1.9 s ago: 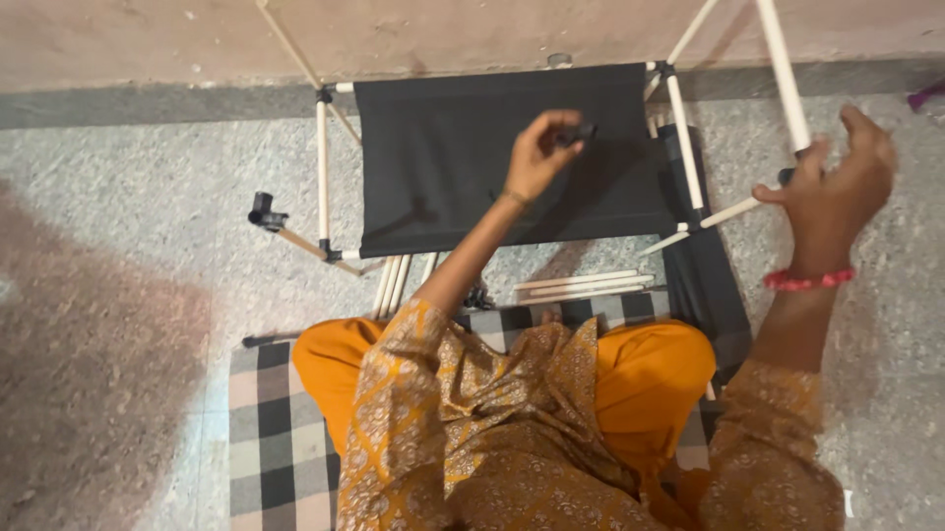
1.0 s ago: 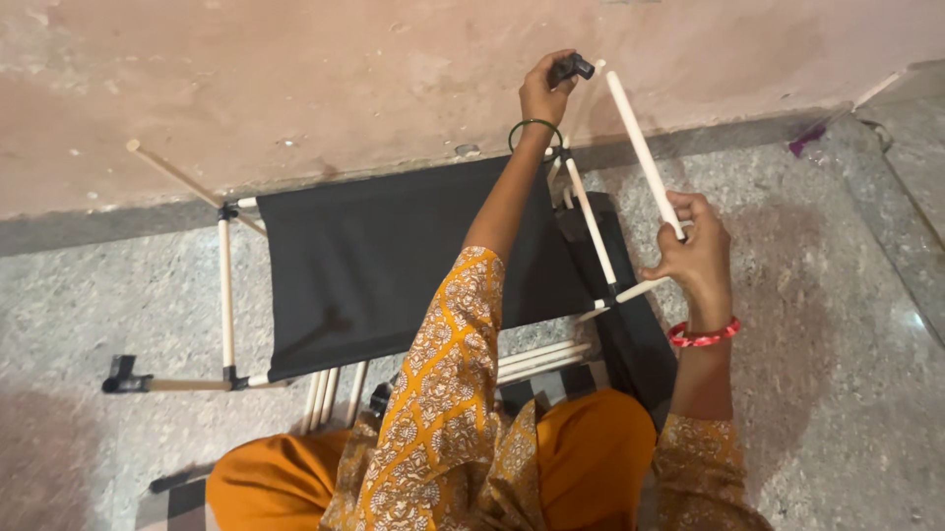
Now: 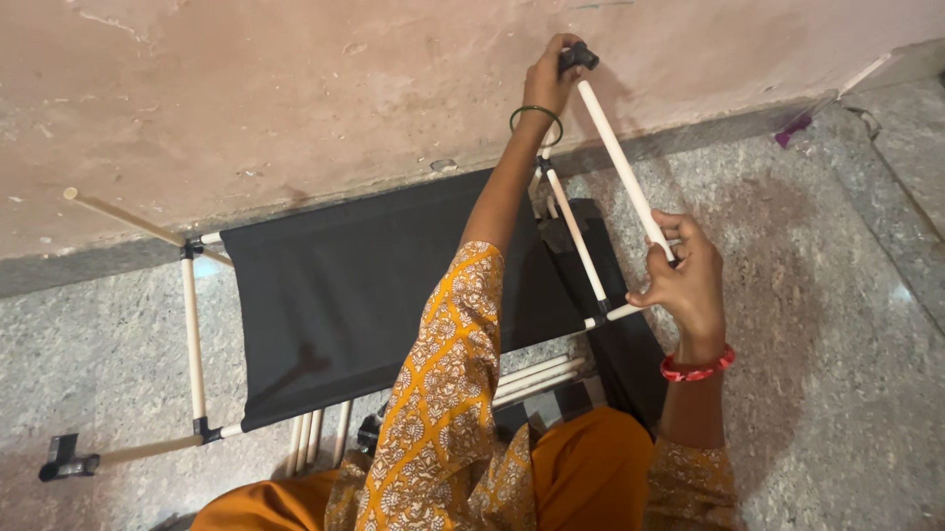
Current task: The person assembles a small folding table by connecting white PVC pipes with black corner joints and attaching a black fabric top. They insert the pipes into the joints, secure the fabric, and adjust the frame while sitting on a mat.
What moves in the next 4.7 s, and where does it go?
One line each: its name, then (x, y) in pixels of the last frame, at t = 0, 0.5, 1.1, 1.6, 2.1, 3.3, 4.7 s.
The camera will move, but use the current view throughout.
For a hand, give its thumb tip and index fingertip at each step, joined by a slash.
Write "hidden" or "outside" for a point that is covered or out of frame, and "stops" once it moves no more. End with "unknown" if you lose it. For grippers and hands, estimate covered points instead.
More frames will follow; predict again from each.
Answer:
left hand: (579, 67)/(573, 41) (579, 76)/(576, 50) (583, 79)/(581, 52) (582, 76)/(578, 50) (584, 84)/(584, 56) (584, 86)/(592, 60) (592, 50)/(599, 52)
right hand: (651, 251)/(651, 219) (655, 245)/(657, 214) (657, 246)/(659, 215) (660, 243)/(663, 213) (658, 239)/(658, 208) (737, 232)/(662, 213) (661, 290)/(657, 235)

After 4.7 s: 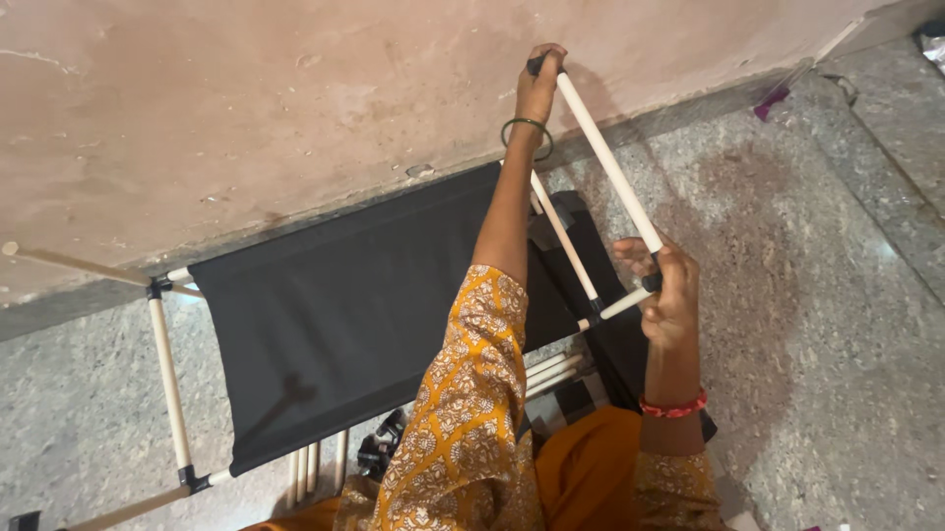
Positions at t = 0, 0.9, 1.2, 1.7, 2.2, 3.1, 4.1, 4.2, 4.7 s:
black plastic corner joint: hidden hidden hidden (392, 446) (372, 437) (225, 374) outside outside outside
left hand: (555, 55)/(562, 56) (322, 471)/(309, 457) (269, 507)/(227, 516) outside/(87, 451) (104, 492)/(90, 454) outside/(68, 466) (200, 404)/(170, 375) stops
right hand: (645, 289)/(636, 234) (625, 305)/(637, 290) (396, 445)/(388, 421) (388, 452)/(376, 436) (377, 451)/(362, 440) (228, 381)/(211, 354) outside outside outside

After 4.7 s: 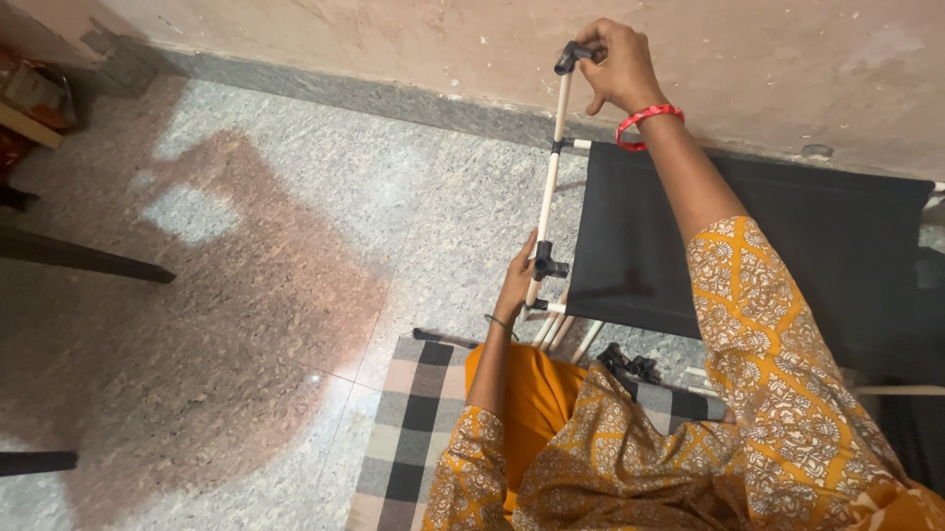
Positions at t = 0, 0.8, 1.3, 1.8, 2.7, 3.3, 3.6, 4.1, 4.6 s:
black plastic corner joint: (576, 56) (574, 53) (575, 53) (580, 45) (592, 27) (584, 25) (574, 45) (569, 54) (570, 53)
right hand: (583, 63)/(581, 44) (581, 53)/(588, 45) (582, 49)/(587, 39) (572, 64)/(579, 52) (580, 46)/(583, 21) (584, 42)/(594, 19) (583, 53)/(586, 37) (582, 65)/(560, 41) (573, 61)/(565, 35)

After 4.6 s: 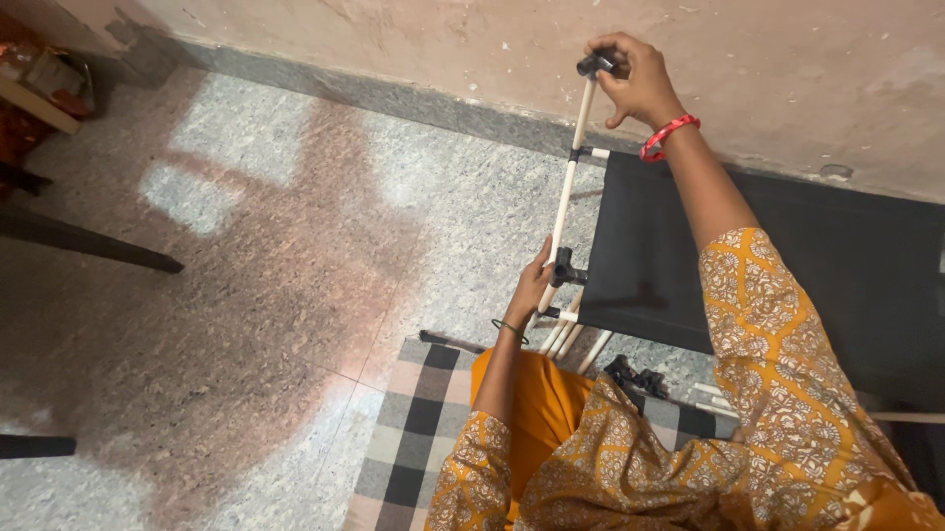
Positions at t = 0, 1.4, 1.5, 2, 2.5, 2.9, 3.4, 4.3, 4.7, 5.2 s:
left hand: (554, 266)/(550, 236) (552, 266)/(546, 235) (552, 264)/(546, 234) (550, 268)/(546, 233) (548, 268)/(546, 232) (552, 263)/(550, 230) (551, 266)/(549, 230) (552, 263)/(549, 229) (550, 255)/(559, 245) (506, 267)/(528, 260)
right hand: (599, 71)/(592, 44) (607, 75)/(580, 51) (614, 78)/(588, 55) (578, 75)/(584, 47) (582, 90)/(584, 38) (612, 67)/(606, 48) (611, 57)/(606, 43) (607, 54)/(607, 44) (660, 151)/(666, 99) outside

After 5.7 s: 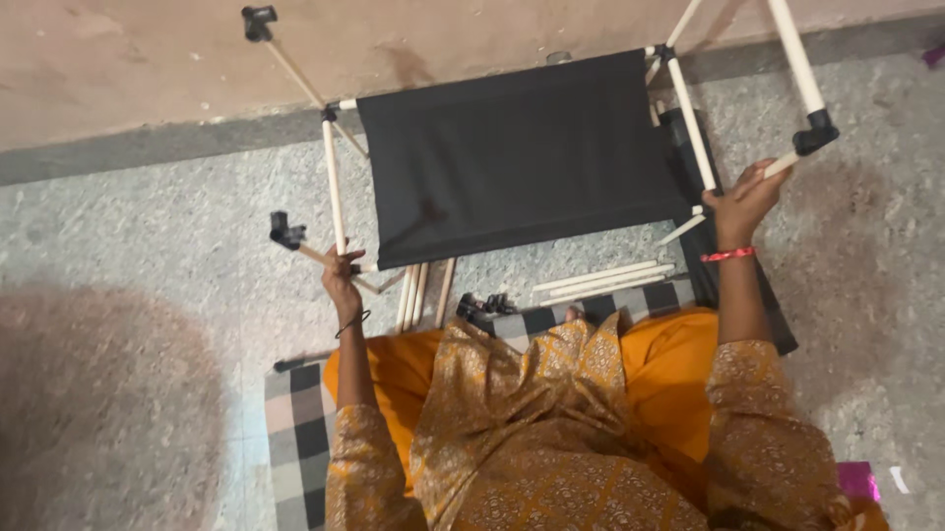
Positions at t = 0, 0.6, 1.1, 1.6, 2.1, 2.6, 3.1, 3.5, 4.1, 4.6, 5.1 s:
black fabric panel with pipes: (709, 258) (709, 258) (737, 270) (927, 245) outside (733, 262) (540, 238) (499, 214) (452, 192) (449, 189) (465, 215)
left hand: (329, 263)/(343, 241) (340, 267)/(347, 254) (345, 269)/(351, 265) (442, 298)/(407, 286) (610, 336)/(606, 301) (607, 303)/(598, 302) (478, 268)/(476, 254) (443, 238)/(448, 239) (425, 201)/(430, 205) (454, 189)/(452, 195) (408, 249)/(387, 234)
right hand: (750, 169)/(763, 162) (776, 228)/(782, 222) (725, 267)/(749, 264) outside (922, 361)/(932, 359) (859, 312)/(879, 304) (615, 190)/(627, 167) (570, 150)/(569, 130) (687, 214)/(636, 192) (572, 236)/(572, 207) (576, 218)/(570, 203)

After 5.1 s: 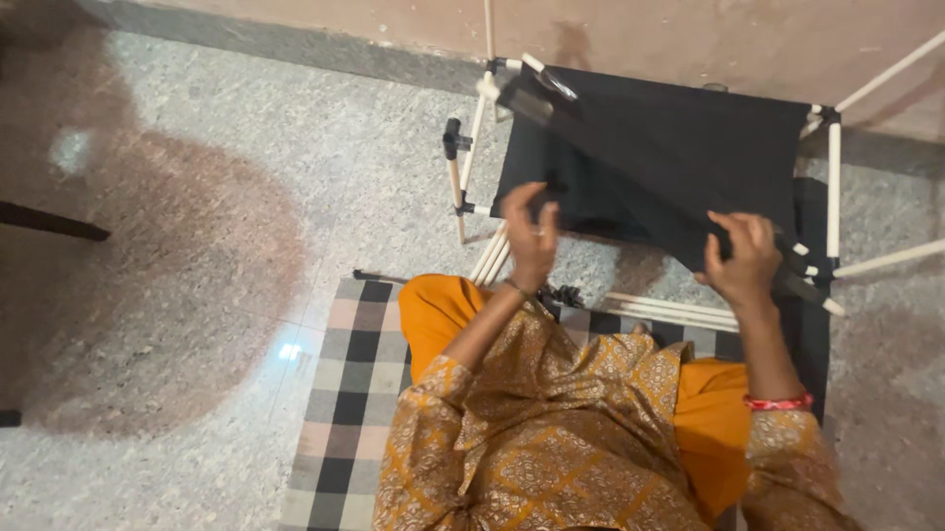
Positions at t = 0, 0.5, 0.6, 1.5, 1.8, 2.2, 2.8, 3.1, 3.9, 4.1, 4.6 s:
black fabric panel with pipes: (642, 184) (639, 194) (640, 195) (654, 178) (653, 175) (641, 177) (676, 206) (658, 203) (671, 198) stops
left hand: (552, 204)/(538, 185) (444, 137)/(438, 113) (447, 136)/(445, 111) (457, 145)/(454, 124) (454, 143)/(453, 124) (432, 131)/(433, 115) (612, 213)/(624, 192) (736, 217)/(753, 193) (743, 212)/(767, 193) stops
right hand: (712, 236)/(716, 219) (718, 244)/(721, 228) (720, 243)/(723, 229) (758, 185)/(759, 180) (745, 194)/(745, 181) (763, 204)/(781, 178) (925, 261)/outside (927, 255)/outside (910, 245)/outside (904, 243)/outside (914, 239)/outside

